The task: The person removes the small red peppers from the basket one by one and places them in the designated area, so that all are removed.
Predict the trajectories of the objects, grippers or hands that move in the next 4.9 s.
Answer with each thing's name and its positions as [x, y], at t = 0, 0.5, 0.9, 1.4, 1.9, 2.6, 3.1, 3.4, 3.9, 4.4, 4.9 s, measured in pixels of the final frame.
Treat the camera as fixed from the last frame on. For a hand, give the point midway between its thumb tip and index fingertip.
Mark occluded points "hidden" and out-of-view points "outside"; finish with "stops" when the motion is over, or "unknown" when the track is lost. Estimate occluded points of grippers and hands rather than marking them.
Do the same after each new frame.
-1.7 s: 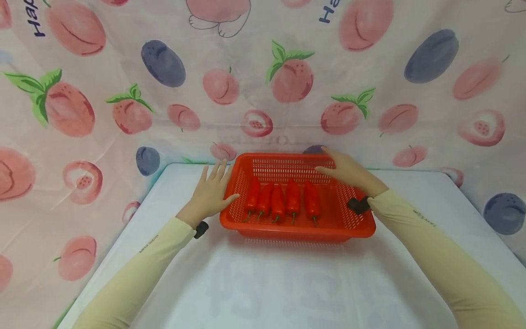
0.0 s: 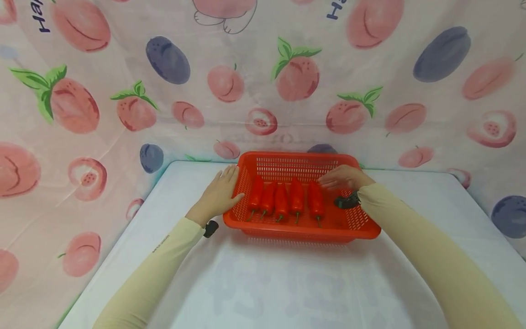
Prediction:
small red pepper: [316, 199] [316, 199] [316, 199] [316, 199] [313, 202] [312, 202] [311, 203] [312, 203] [311, 197] [308, 186] [306, 172]
right hand: [321, 179] [318, 189] [317, 195] [317, 196] [312, 197] [310, 199] [310, 199] [309, 198] [312, 190] [312, 178] [313, 165]

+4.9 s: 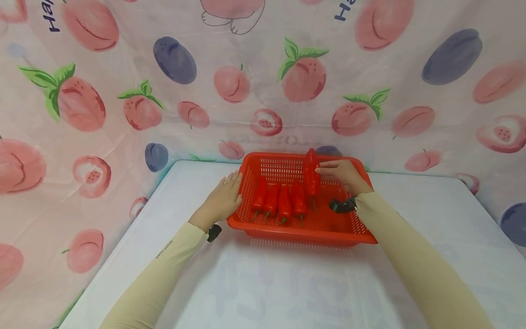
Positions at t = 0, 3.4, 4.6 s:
small red pepper: [311, 174] [427, 197] [408, 204]
right hand: [318, 167] [432, 192] [415, 199]

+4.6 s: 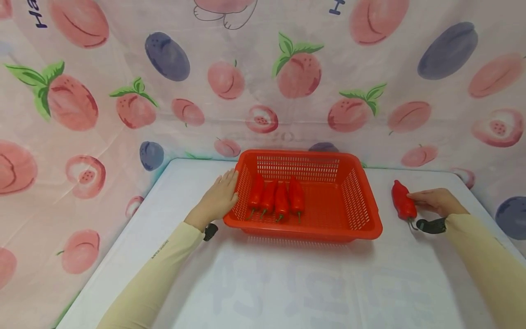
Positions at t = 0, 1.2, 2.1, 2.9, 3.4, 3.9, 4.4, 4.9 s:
right hand: [411, 195] [422, 184] [372, 161] [325, 161] [312, 168] [304, 177] [304, 183] [305, 187]

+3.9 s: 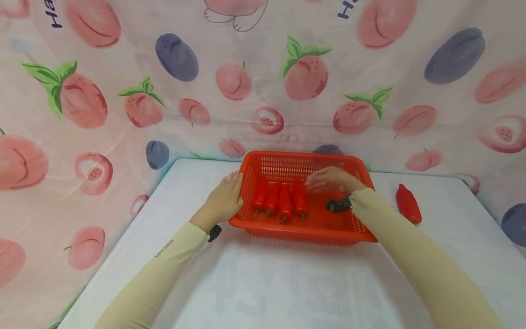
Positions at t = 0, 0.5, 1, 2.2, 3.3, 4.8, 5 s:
right hand: [309, 179] [309, 184] [309, 188] [299, 196] [300, 197] [307, 191] [307, 186]

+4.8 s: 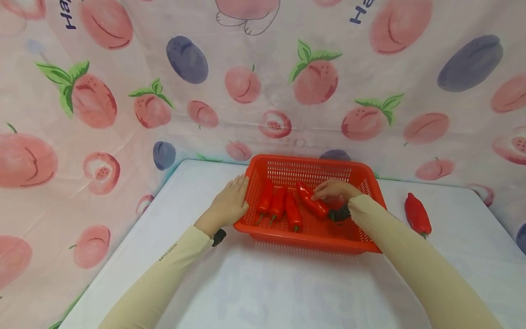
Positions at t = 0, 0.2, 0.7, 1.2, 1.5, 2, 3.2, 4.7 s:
small red pepper: [313, 202] [313, 198] [311, 180] [311, 168] [315, 160] [330, 148] [385, 155] hidden
right hand: [313, 196] [313, 191] [313, 175] [313, 166] [318, 158] [335, 146] [388, 152] unknown

